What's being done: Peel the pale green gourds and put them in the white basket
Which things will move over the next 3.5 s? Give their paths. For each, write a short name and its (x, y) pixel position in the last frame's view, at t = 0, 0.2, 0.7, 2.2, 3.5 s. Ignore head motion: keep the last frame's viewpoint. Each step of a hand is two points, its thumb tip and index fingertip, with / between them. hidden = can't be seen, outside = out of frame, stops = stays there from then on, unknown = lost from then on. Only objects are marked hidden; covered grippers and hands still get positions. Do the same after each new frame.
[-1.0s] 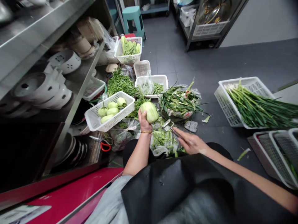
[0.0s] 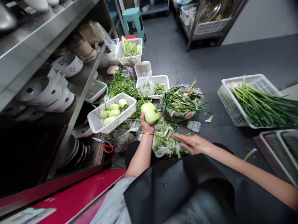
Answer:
metal vegetable peeler: (169, 134) (160, 107) (165, 110) (169, 126) (152, 113)
right hand: (178, 139)/(170, 130) (169, 116)/(162, 107) (175, 119)/(167, 110) (176, 134)/(169, 127) (165, 128)/(160, 118)

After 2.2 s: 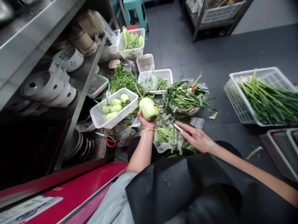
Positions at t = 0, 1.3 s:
metal vegetable peeler: (172, 123) (154, 110)
right hand: (180, 132)/(172, 124) (168, 125)/(162, 115)

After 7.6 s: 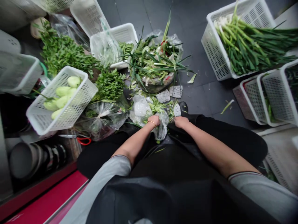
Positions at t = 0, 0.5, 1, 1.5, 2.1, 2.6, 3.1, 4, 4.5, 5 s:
metal vegetable peeler: hidden (168, 106) (158, 114) (156, 116) (145, 117) (154, 123) (160, 115) (123, 112) (147, 120) (156, 139)
green gourd with stem: hidden hidden (136, 112) (125, 116) (122, 127) (88, 120) (140, 120) (116, 120) (117, 122) (104, 121)
white foam net sleeve: hidden hidden (144, 117) (131, 117) (129, 127) (145, 131) (141, 133) stops

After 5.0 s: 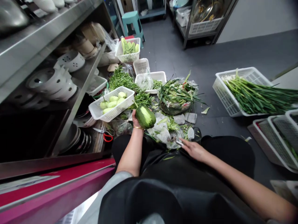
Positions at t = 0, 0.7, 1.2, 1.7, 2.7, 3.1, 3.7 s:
metal vegetable peeler: (176, 141) (168, 111) (175, 138) (170, 145) (171, 134) (159, 119) (157, 111)
green gourd with stem: (145, 117) (157, 119) (152, 118) (148, 116) (146, 115) (149, 116) (153, 117)
left hand: (133, 110)/(144, 108) (148, 112)/(152, 109) (145, 113)/(147, 107) (137, 110)/(144, 107) (134, 109)/(142, 106) unknown
right hand: (181, 142)/(177, 138) (173, 121)/(168, 112) (182, 142)/(174, 135) (176, 145)/(169, 137) (176, 139)/(171, 131) (169, 131)/(163, 121) (166, 126)/(161, 117)

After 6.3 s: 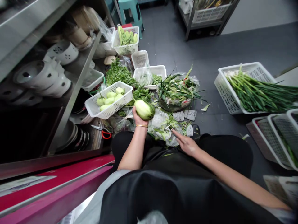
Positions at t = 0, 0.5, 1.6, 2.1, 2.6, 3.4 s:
metal vegetable peeler: (171, 131) (157, 100) (162, 117) (164, 124) (168, 130) (158, 104)
green gourd with stem: (144, 110) (152, 113) (154, 111) (149, 107) (149, 107) (152, 108)
left hand: (133, 106)/(141, 102) (144, 107)/(149, 104) (147, 107)/(152, 104) (141, 105)/(145, 101) (142, 104)/(146, 101) (145, 107)/(149, 101)
right hand: (175, 135)/(169, 126) (165, 112)/(159, 102) unknown

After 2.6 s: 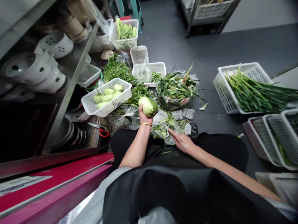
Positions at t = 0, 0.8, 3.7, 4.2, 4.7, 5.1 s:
metal vegetable peeler: (168, 130) (158, 104) (159, 106) (164, 107) (167, 131) (162, 118)
green gourd with stem: (148, 106) (152, 107) (154, 111) (154, 109) (150, 107) (150, 105)
left hand: (142, 103)/(145, 100) (145, 106)/(149, 100) (149, 107)/(152, 102) (148, 107)/(153, 102) (143, 103)/(148, 100) (143, 101)/(147, 98)
right hand: (171, 133)/(166, 122) (168, 120)/(162, 110) (166, 119)/(162, 110) (172, 121)/(166, 111) (173, 134)/(168, 125) (169, 129)/(164, 119)

